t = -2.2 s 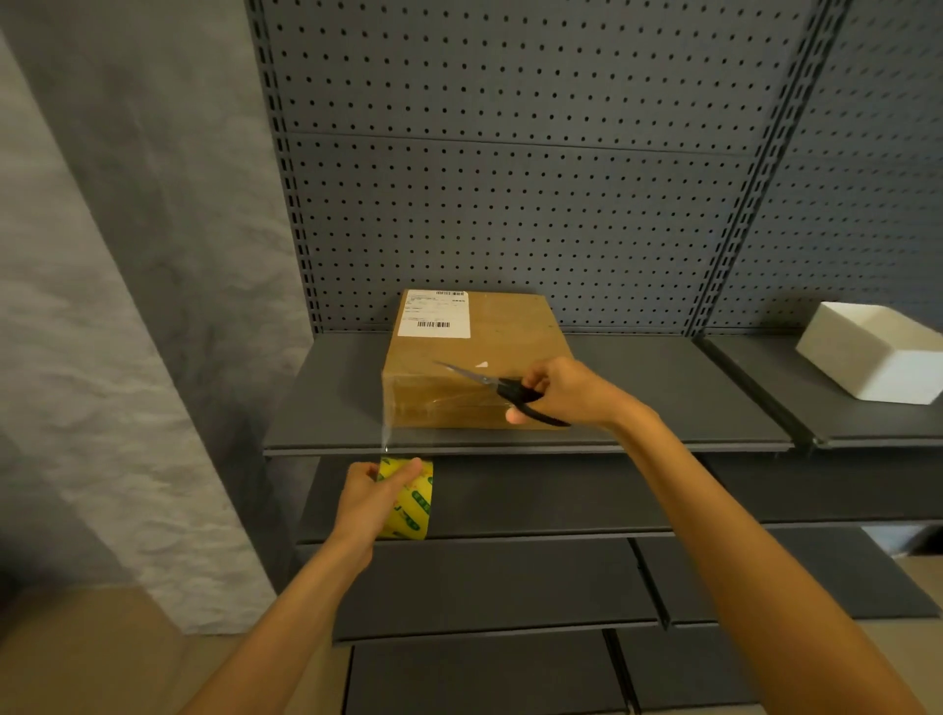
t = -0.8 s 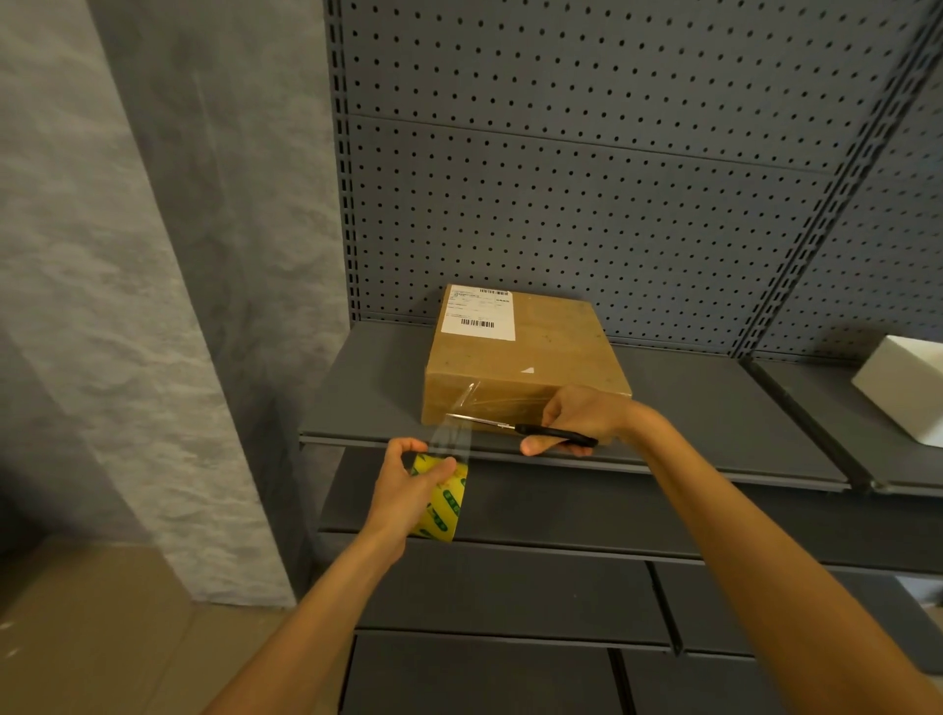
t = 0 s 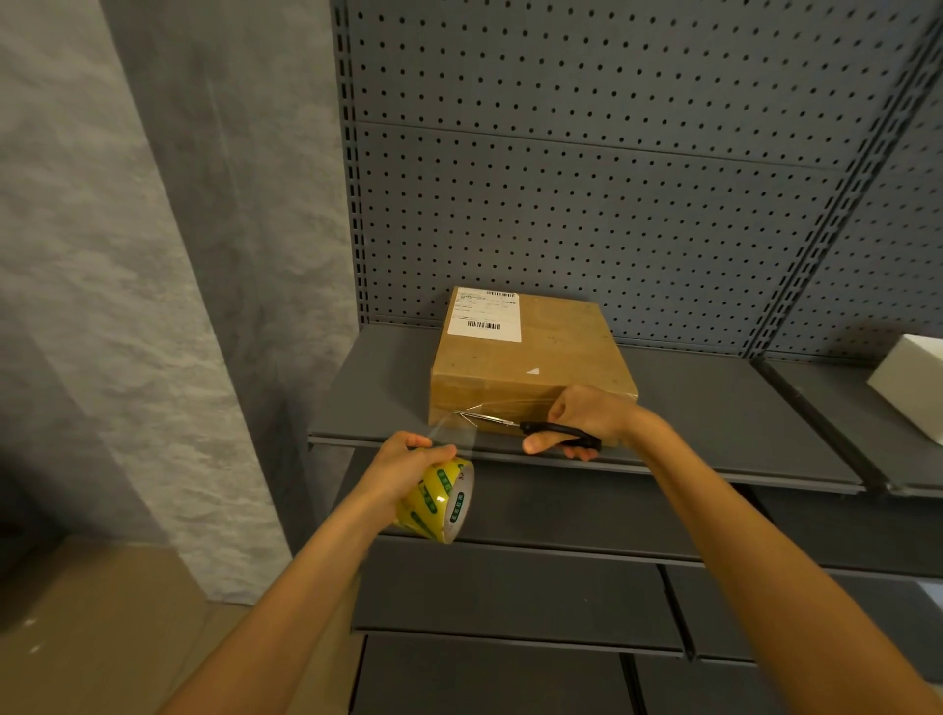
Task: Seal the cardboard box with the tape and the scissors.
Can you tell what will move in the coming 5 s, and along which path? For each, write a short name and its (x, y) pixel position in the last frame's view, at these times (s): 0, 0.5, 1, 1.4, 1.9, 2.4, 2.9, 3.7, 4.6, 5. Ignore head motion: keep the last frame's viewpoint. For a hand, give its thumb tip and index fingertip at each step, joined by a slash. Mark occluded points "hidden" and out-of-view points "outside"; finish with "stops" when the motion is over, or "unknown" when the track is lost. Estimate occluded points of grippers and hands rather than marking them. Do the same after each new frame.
yellow and green tape roll: (438, 500) (418, 495) (410, 487) (391, 491) (405, 499) (409, 502) (412, 499) (413, 450) (598, 336) (675, 342)
black-handled scissors: (530, 427) (527, 427) (529, 429) (536, 438) (550, 444) (525, 426) (508, 423) (508, 412) (695, 391) (748, 400)
left hand: (457, 446)/(435, 444) (455, 446)/(439, 458) (449, 440)/(429, 447) (435, 446)/(412, 450) (443, 453)/(427, 462) (445, 454)/(428, 465) (445, 448)/(420, 451) (445, 417)/(420, 394) (628, 327)/(614, 294) (719, 357)/(722, 326)
right hand: (521, 442)/(554, 446) (520, 445)/(554, 446) (518, 447)/(555, 449) (522, 456)/(565, 450) (538, 465)/(577, 454) (510, 435)/(549, 443) (494, 438)/(530, 441) (488, 431)/(530, 435) (660, 393)/(725, 415) (753, 414)/(768, 418)

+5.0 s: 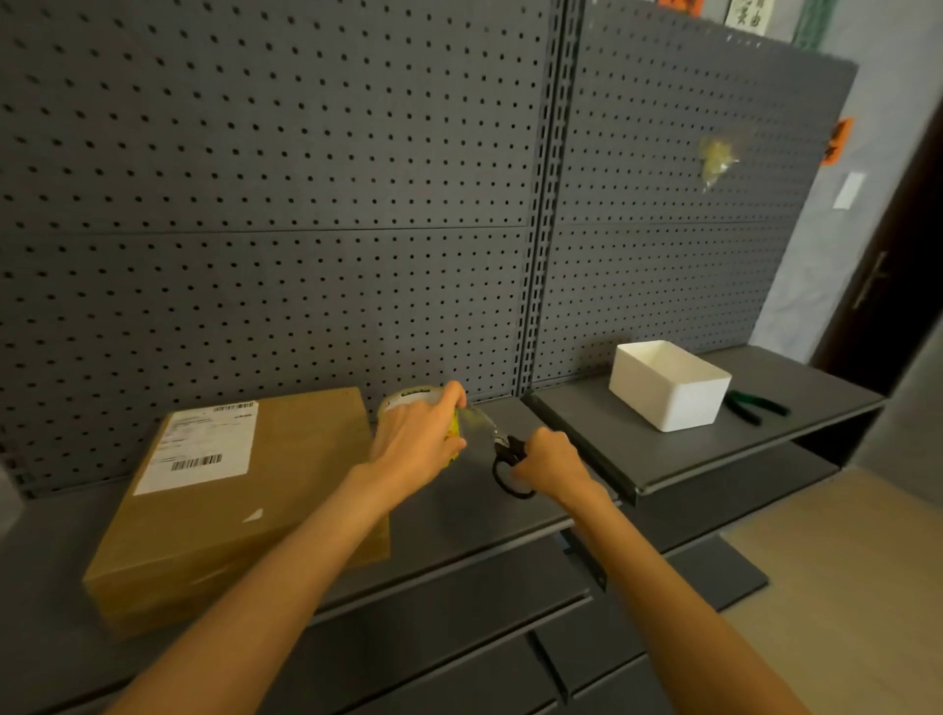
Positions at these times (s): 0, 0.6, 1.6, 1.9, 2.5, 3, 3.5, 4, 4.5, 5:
yellow and green tape roll: (418, 426) (415, 464) stops
black-handled scissors: (510, 454) (496, 472) stops
left hand: (463, 429)/(457, 397) (453, 483)/(451, 447) (55, 505)/(59, 486) (104, 525)/(109, 494) (132, 593)/(129, 506) (139, 647)/(127, 511) (145, 634)/(126, 506) (127, 601)/(130, 508) (84, 581)/(133, 498) (138, 588)/(129, 497)
right hand: (517, 467)/(530, 467) (505, 483)/(516, 473) (255, 467)/(242, 453) (141, 527)/(152, 498) (130, 575)/(176, 510) (177, 618)/(155, 498) (145, 597)/(161, 498) (189, 614)/(155, 500) (159, 587)/(149, 497) (157, 598)/(121, 523)

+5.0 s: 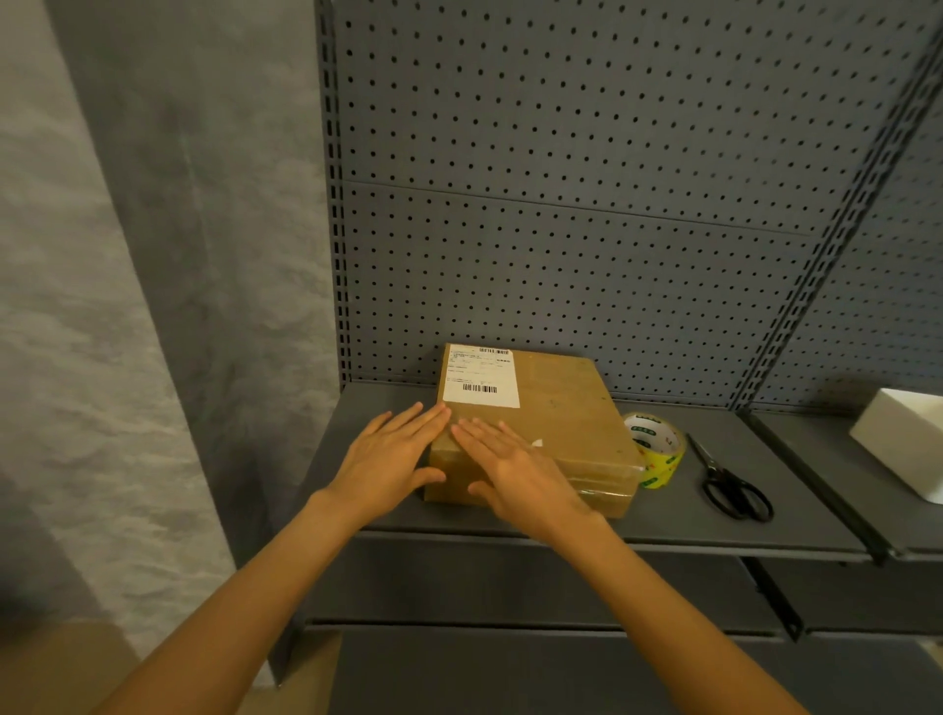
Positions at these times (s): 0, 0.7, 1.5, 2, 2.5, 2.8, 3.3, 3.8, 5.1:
left hand: (449, 468)/(450, 399) (429, 497)/(447, 438) (498, 435)/(481, 411) (489, 474)/(489, 400) (491, 493)/(488, 400) (493, 449)/(478, 399) (482, 456)/(456, 441) (472, 452)/(458, 438) (561, 420)/(539, 391)
right hand: (463, 480)/(450, 417) (463, 448)/(475, 402) (519, 440)/(515, 406) (518, 436)/(518, 419) (521, 446)/(518, 408) (523, 446)/(516, 407) (515, 447)/(515, 408) (470, 435)/(461, 408) (643, 449)/(639, 438)

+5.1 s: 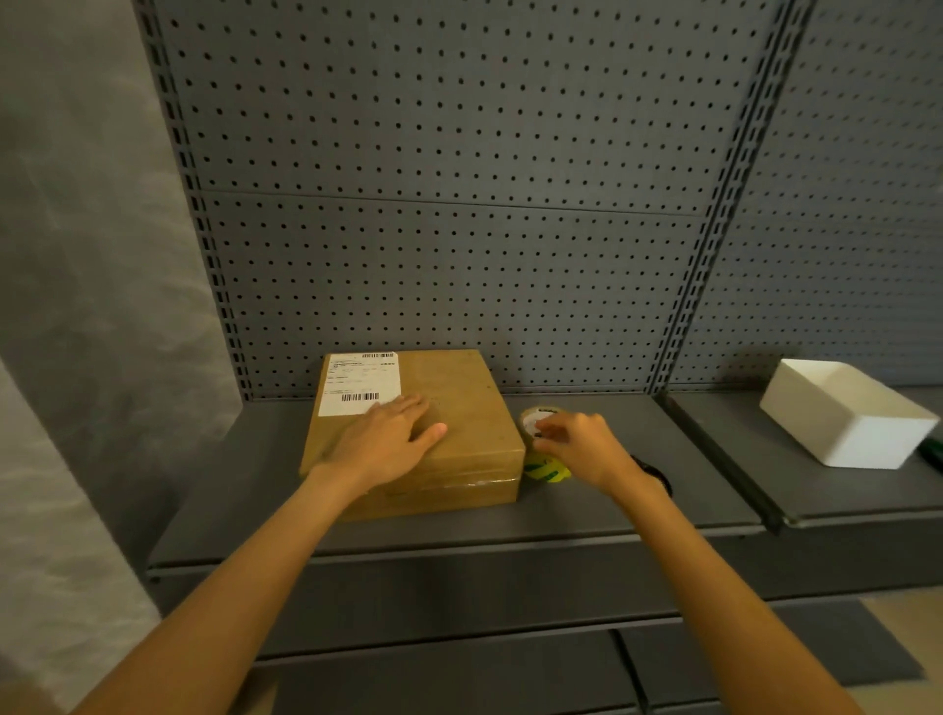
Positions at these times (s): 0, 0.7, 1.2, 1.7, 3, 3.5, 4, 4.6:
yellow and green tape roll: (545, 445) (513, 342) (465, 343) (490, 340) stops
left hand: (446, 423)/(430, 395) (493, 346)/(495, 345) (468, 308)/(476, 313) (460, 292)/(468, 312) (468, 342)/(459, 325) (461, 337)/(456, 325) (479, 351)/(468, 322) (483, 378)/(480, 326)
right hand: (538, 443)/(538, 432) (525, 334)/(519, 339) (480, 373)/(500, 296) (471, 353)/(508, 317) (455, 364)/(494, 324) (467, 354)/(490, 319) (489, 350)/(486, 346) (495, 345)/(488, 353)

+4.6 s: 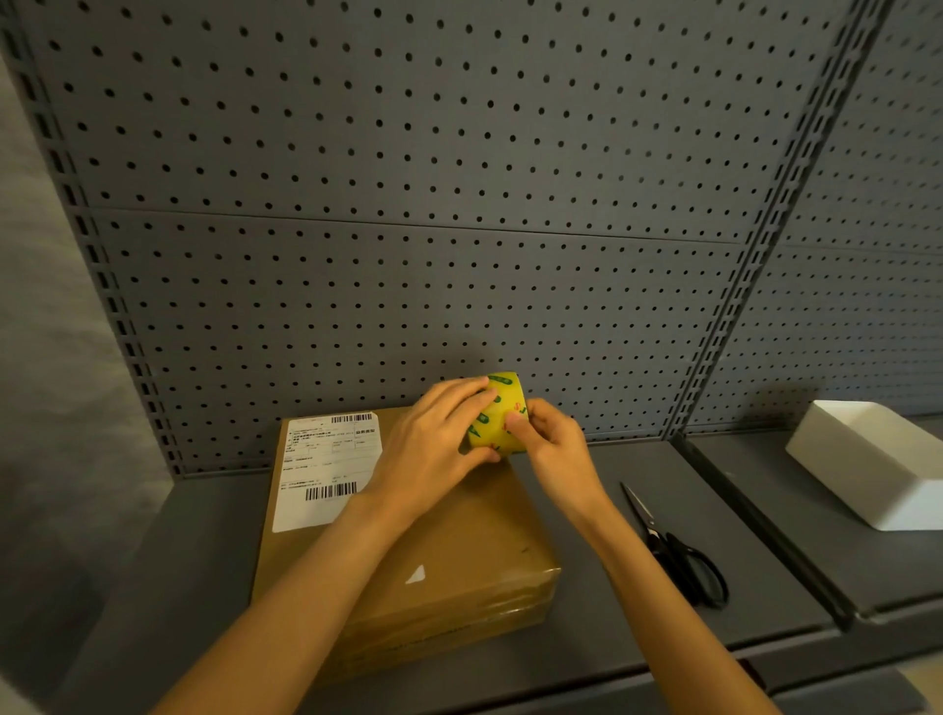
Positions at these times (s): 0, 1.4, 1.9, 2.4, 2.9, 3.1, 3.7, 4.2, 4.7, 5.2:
yellow and green tape roll: (495, 413) (507, 432) (513, 428) (509, 425) (508, 424) (509, 424) (508, 427) (495, 423) stops
left hand: (495, 455)/(489, 387) (515, 448)/(484, 378) (522, 474)/(502, 385) (521, 461)/(495, 376) (519, 457)/(489, 377) (520, 457)/(490, 376) (520, 454)/(487, 377) (498, 425)/(463, 363) (476, 413)/(479, 399) (469, 408)/(471, 417)
right hand: (509, 414)/(499, 423) (536, 442)/(512, 425) (534, 427)/(528, 437) (532, 451)/(512, 436) (537, 433)/(513, 430) (537, 434)/(513, 429) (540, 423)/(509, 423) (513, 448)/(509, 427) (506, 437)/(493, 411) (504, 444)/(486, 419)

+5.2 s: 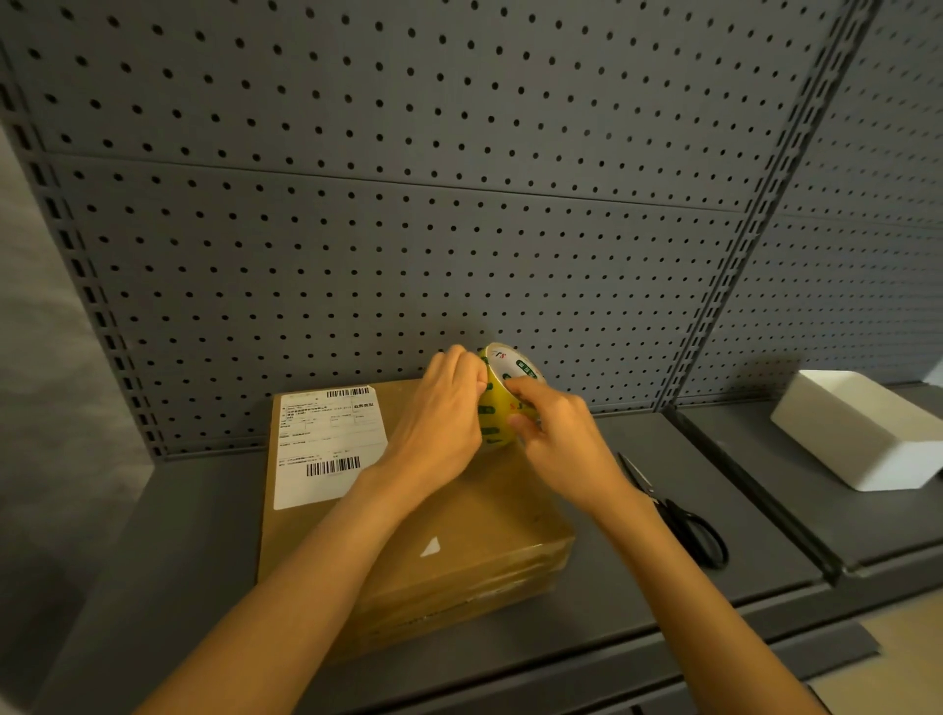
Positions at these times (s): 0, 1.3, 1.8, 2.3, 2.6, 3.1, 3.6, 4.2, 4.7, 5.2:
yellow and green tape roll: (508, 394) (508, 402) (497, 402) (514, 404) (542, 402) (507, 385) (483, 374) (467, 375) (459, 380) (460, 382)
left hand: (477, 378)/(480, 386) (476, 375)/(479, 393) (473, 369)/(467, 378) (472, 367)/(469, 381) (473, 366)/(475, 382) (420, 369)/(425, 384) (401, 380)/(402, 396) (383, 394)/(379, 405) (383, 402)/(360, 383) (390, 412)/(366, 390)
right hand: (512, 414)/(493, 389) (530, 394)/(495, 349) (507, 386)/(508, 383) (508, 378)/(523, 391) (513, 381)/(542, 382) (494, 398)/(510, 335) (467, 356)/(475, 326) (433, 362)/(440, 327) (420, 378)/(429, 331) (423, 380)/(432, 334)

